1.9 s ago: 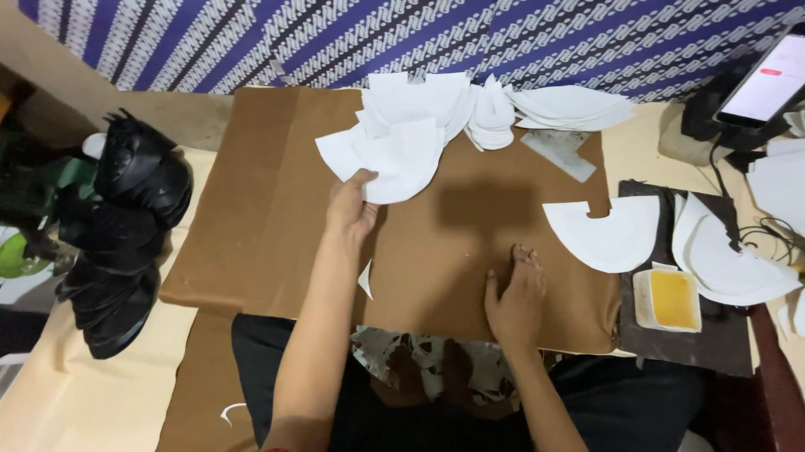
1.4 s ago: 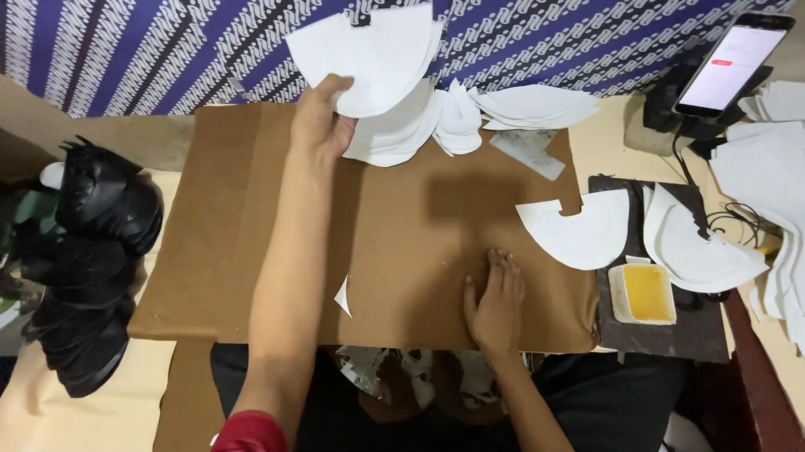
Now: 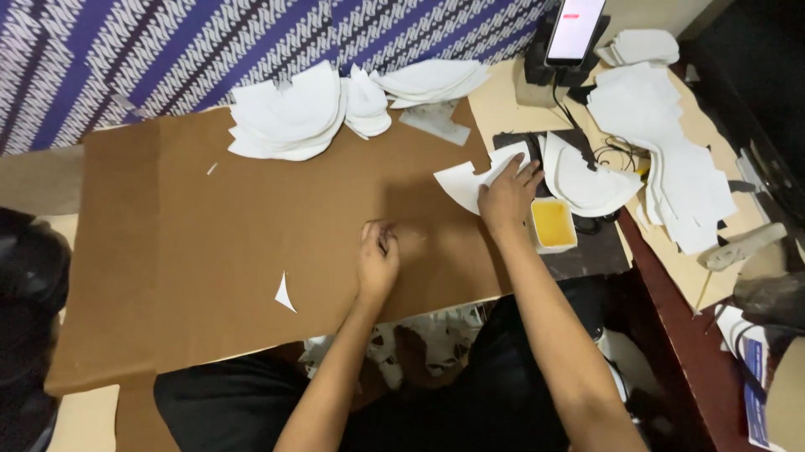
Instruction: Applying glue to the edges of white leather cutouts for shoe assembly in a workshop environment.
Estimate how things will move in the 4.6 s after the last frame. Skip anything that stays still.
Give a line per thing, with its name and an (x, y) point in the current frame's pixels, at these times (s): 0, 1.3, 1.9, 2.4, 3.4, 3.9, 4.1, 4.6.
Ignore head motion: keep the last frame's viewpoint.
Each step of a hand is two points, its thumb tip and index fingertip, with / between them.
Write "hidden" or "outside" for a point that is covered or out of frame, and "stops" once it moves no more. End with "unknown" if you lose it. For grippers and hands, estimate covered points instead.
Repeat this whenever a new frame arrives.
white U-shaped cutout: (482, 198) (424, 258) (463, 274) (423, 256) (378, 315) (376, 317) (382, 331) (379, 320)
small white notched insert cutout: (484, 182) (389, 250) (359, 246) (369, 264) (372, 275) (367, 280) stops
left hand: (392, 235)/(393, 229) (409, 251)/(378, 236) (354, 232)/(333, 227) (370, 268)/(412, 280) (364, 303)/(368, 293) (357, 305)/(360, 295) (357, 309)/(355, 302) (363, 313)/(352, 308)
right hand: (484, 190)/(521, 157) (419, 250)/(457, 210) (483, 244)/(529, 213) (407, 294)/(410, 280) (388, 289)/(412, 272) (391, 298)/(411, 275) (402, 318)/(419, 285) (405, 316)/(413, 294)

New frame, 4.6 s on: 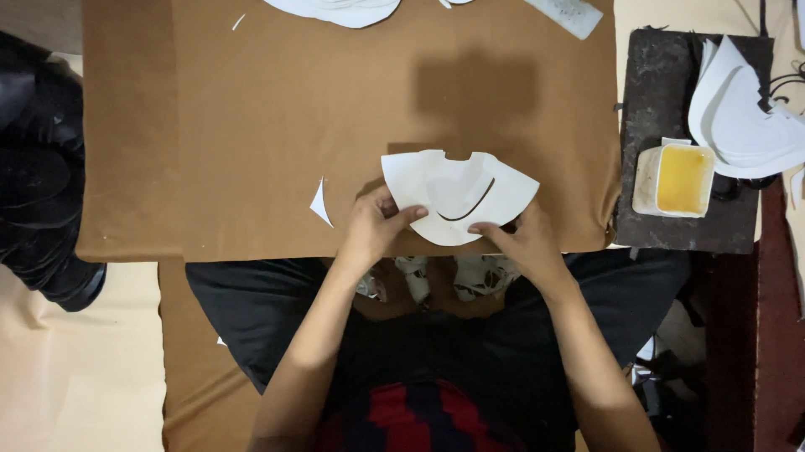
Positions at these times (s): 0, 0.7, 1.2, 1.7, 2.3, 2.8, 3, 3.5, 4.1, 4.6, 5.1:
white U-shaped cutout: (450, 231) (453, 234) (453, 232) (453, 234) (453, 232) (459, 234) (461, 234) (468, 230) (474, 225) (481, 216) (486, 207)
left hand: (426, 213)/(412, 201) (437, 220)/(410, 212) (437, 218)/(412, 214) (433, 220)/(408, 215) (411, 209)/(413, 175) (448, 222)/(453, 216) (449, 226)/(452, 215) (454, 234)/(461, 226) (450, 235)/(467, 214) (459, 236)/(475, 202) (467, 213)/(475, 193)
right hand: (476, 228)/(492, 204) (479, 229)/(491, 197) (477, 227)/(496, 192) (475, 228)/(496, 192) (474, 225)/(493, 194) (473, 225)/(491, 198) (476, 224)/(491, 198) (480, 221)/(490, 203) (490, 209)/(497, 201) (495, 198)/(501, 184) (499, 179)/(500, 165)

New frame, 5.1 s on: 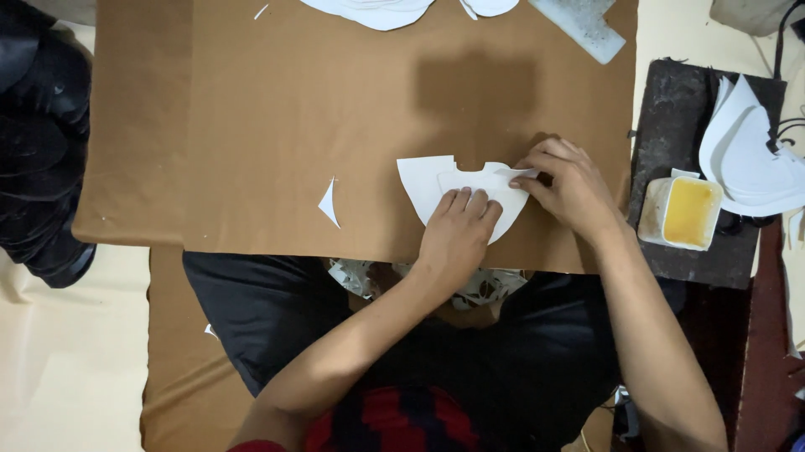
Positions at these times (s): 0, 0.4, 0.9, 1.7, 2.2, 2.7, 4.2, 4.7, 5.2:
white U-shaped cutout: (502, 213) (509, 204) (513, 198) (451, 181) (490, 183) (475, 162) (468, 153) (474, 151) (478, 152)
small white notched insert cutout: (472, 183) (471, 179) (468, 179) (490, 174) (476, 218) (484, 208) (479, 203) (481, 198) (482, 195)
left hand: (482, 218)/(492, 198) (487, 217)/(503, 184) (491, 218)/(502, 190) (496, 255)/(485, 239) (455, 217)/(439, 150) (480, 224)/(497, 193) (459, 200)/(485, 166) (463, 206)/(494, 183) (472, 203)/(497, 201)
right hand: (519, 186)/(521, 172) (510, 169)/(511, 155) (496, 163)/(510, 140) (523, 189)/(542, 190) (518, 198)/(531, 181) (501, 182)/(518, 166) (522, 191)/(526, 180) (516, 195)/(522, 188) (508, 248)/(512, 204)

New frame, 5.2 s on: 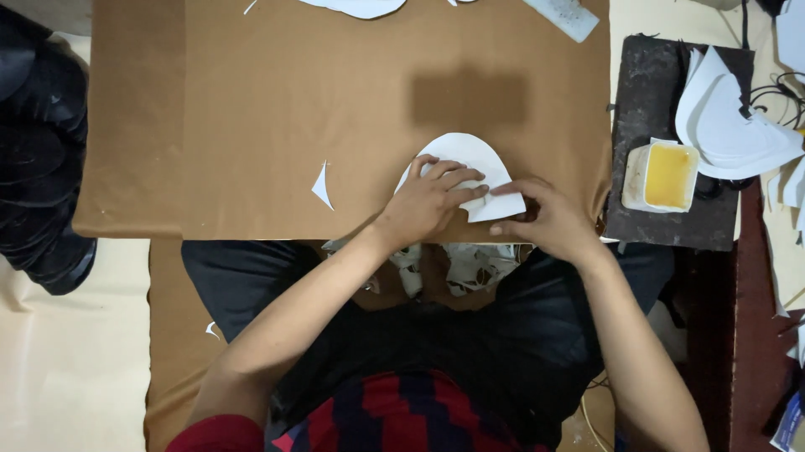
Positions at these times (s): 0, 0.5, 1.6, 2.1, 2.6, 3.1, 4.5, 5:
white U-shaped cutout: (460, 147) (466, 148) (483, 161) (492, 146) (504, 158) (488, 167) (512, 234) (512, 234)
small white notched insert cutout: (468, 188) (470, 187) (470, 195) (472, 189) hidden hidden hidden (478, 243)
left hand: (458, 196)/(482, 192) (457, 197)/(481, 201) (442, 181)/(427, 153) (449, 202)/(456, 159) (457, 217)/(456, 156) (451, 231)/(459, 176) (466, 192)/(468, 136) (456, 216)/(443, 167)
right hand: (495, 236)/(497, 195) (507, 218)/(504, 218) (482, 189)/(513, 153) (439, 206)/(465, 148) (437, 195)/(461, 125) (433, 226)/(471, 158) (443, 191)/(473, 129) (450, 165)/(475, 115)

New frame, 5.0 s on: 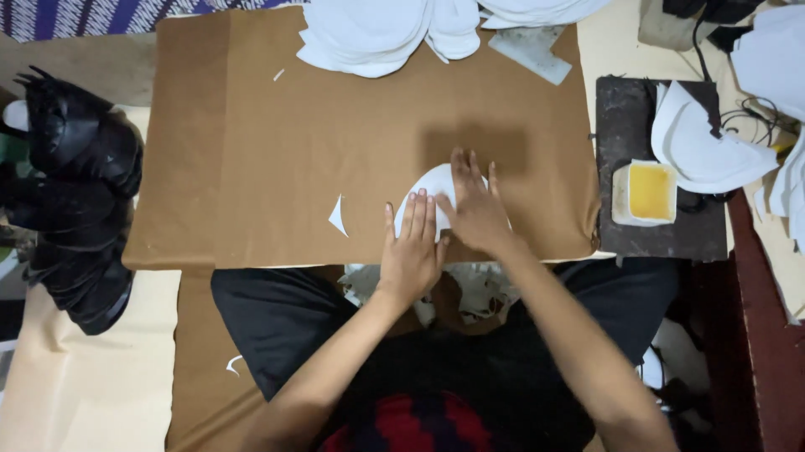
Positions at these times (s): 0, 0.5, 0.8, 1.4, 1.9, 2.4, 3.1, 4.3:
left hand: (447, 240)/(432, 198) (446, 246)/(422, 205) (448, 281)/(431, 240) (430, 238)/(425, 211) (461, 209)/(464, 174) (460, 219)/(449, 177) (454, 211)/(453, 166) (442, 183)/(429, 138)
right hand: (438, 197)/(456, 155) (422, 198)/(458, 141) (405, 187)/(442, 133) (417, 196)/(420, 156) (435, 244)/(465, 180) (442, 248)/(465, 185) (451, 207)/(471, 162) (450, 200)/(472, 161)

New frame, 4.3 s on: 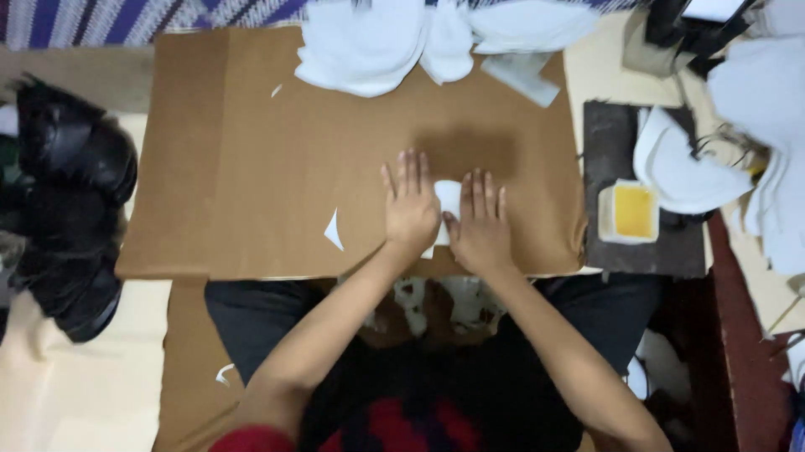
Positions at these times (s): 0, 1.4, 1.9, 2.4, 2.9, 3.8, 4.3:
white U-shaped cutout: (448, 192) (448, 192) (448, 192) (448, 192) (450, 204) (452, 189) (420, 198)
small white notched insert cutout: (444, 226) (444, 226) (444, 226) (444, 226) (449, 236) (452, 219) (448, 204)
left hand: (437, 199)/(424, 155) (452, 246)/(445, 203) (453, 229)/(450, 191) (451, 235)/(447, 194) (426, 234)/(412, 207) (443, 242)/(428, 211) (415, 176)/(413, 172)
right hand: (444, 216)/(466, 178) (449, 258)/(465, 207) (443, 253)/(455, 196) (437, 254)/(456, 194) (465, 235)/(487, 206) (461, 242)/(473, 213) (505, 187)/(505, 180)

